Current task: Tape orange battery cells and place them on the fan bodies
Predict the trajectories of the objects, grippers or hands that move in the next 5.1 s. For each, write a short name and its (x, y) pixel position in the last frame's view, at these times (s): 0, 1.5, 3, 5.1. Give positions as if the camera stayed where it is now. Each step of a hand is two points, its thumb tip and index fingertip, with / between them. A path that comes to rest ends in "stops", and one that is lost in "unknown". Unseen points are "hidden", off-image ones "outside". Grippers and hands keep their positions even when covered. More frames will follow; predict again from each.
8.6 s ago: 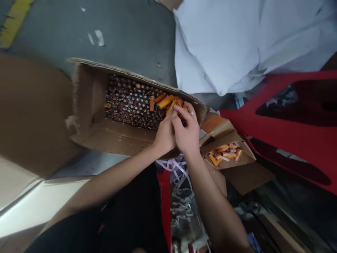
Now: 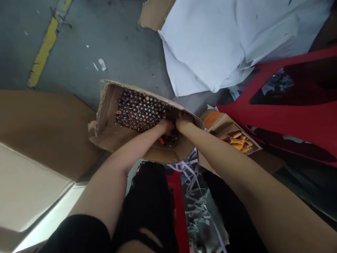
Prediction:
handful of orange battery cells: (174, 128) (175, 128) (234, 147) hidden
left hand: (170, 135)/(171, 130) (176, 131)/(172, 125) (229, 149)/(235, 143) unknown

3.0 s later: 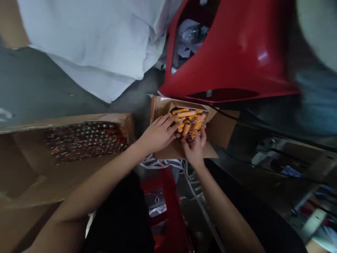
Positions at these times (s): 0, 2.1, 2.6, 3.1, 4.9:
small cardboard tray of orange cells: (189, 122) (189, 122) (189, 122) (189, 122) (258, 205)
handful of orange battery cells: hidden hidden (119, 155) (142, 164) hidden
right hand: (185, 140)/(193, 128) (190, 177)/(183, 173) unknown

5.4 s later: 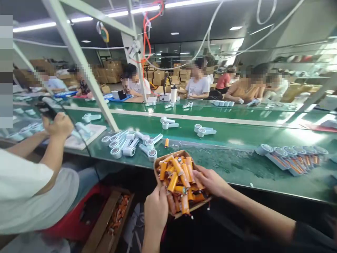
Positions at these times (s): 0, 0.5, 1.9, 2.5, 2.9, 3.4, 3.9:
small cardboard tray of orange cells: (181, 183) (233, 160) (231, 156) stops
white tape roll: (171, 161) (171, 161) (171, 161) (171, 161) (173, 158) (184, 148) (201, 150)
light blue fan body: (202, 128) (202, 128) (202, 128) (190, 136) stops
light blue fan body: (206, 132) (206, 132) (206, 132) (194, 141) (198, 142) stops
light blue fan body: (169, 125) (169, 125) (176, 122) (177, 139) (173, 139) stops
light blue fan body: (166, 120) (166, 120) (176, 120) (175, 136) (172, 135) stops
left hand: (162, 187)/(167, 188) (201, 149)/(199, 152) (177, 125)/(176, 122) (175, 145)/(174, 142) (168, 162)/(172, 163) (184, 151)/(189, 150) (196, 151)/(202, 153)
right hand: (193, 172)/(189, 173) (247, 159)/(241, 164) (216, 134)/(211, 123) (199, 145)/(192, 139) (197, 143)/(194, 139) (205, 175)/(205, 177) (222, 144)/(217, 143)

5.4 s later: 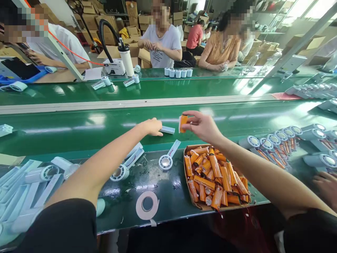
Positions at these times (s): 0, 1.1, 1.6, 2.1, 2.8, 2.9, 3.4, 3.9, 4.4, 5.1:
white tape roll: (147, 205) (147, 205) (150, 203) (146, 201) (165, 207) (168, 206) (142, 196) (142, 196) (142, 196) (143, 192)
light blue fan body: (163, 129) (207, 132) stops
light blue fan body: (168, 157) (168, 157) (168, 157) (168, 157) (168, 157) (168, 157) (175, 148) (159, 131) (162, 130) (191, 136)
orange battery cell: (183, 124) (214, 135) stops
orange battery cell: hidden hidden (222, 201) outside (201, 252) (211, 236) (228, 187) (179, 125) (187, 130) (198, 137)
left hand: (161, 133)/(158, 134) (153, 185)/(156, 179) (143, 213)/(151, 209) (138, 215)/(148, 212) (160, 221)/(167, 215) (155, 218)/(167, 209) (178, 159)/(173, 149) (154, 134)/(156, 133) (169, 126)/(162, 125) (138, 203)/(141, 199)
right hand: (181, 127)/(181, 117) (211, 143)/(214, 142) (220, 190)/(214, 182) outside (183, 228)/(180, 212) (208, 201)/(204, 186) (216, 180)/(218, 160) (176, 125)/(175, 117) (162, 137)/(162, 133) (211, 182)/(206, 168)

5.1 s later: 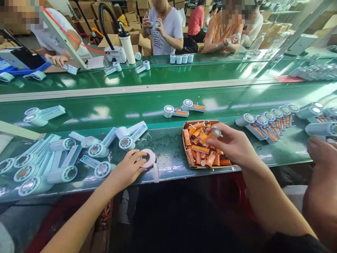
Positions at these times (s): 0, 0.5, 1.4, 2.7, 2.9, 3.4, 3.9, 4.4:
white tape roll: (147, 158) (138, 152) (171, 172) (154, 169) stops
light blue fan body: (132, 138) (132, 138) (132, 138) (155, 118) (161, 113) (161, 117) (164, 118) (156, 107)
orange battery cell: (213, 136) (190, 195) (185, 172) (230, 117) (191, 99) (166, 117) (166, 118) (162, 105)
left hand: (143, 166)/(146, 164) (133, 161)/(143, 155) (161, 178)/(165, 177) (146, 124)/(150, 127) (155, 116)/(159, 118) (159, 114)/(161, 113) (164, 112)/(165, 113) (157, 117)/(157, 113)
right hand: (202, 140)/(200, 132) (183, 214)/(183, 198) (183, 180)/(186, 180) (224, 121)/(234, 111) (190, 99)/(193, 93) (165, 117)/(163, 113) (161, 123)/(166, 122) (186, 116)/(181, 116)

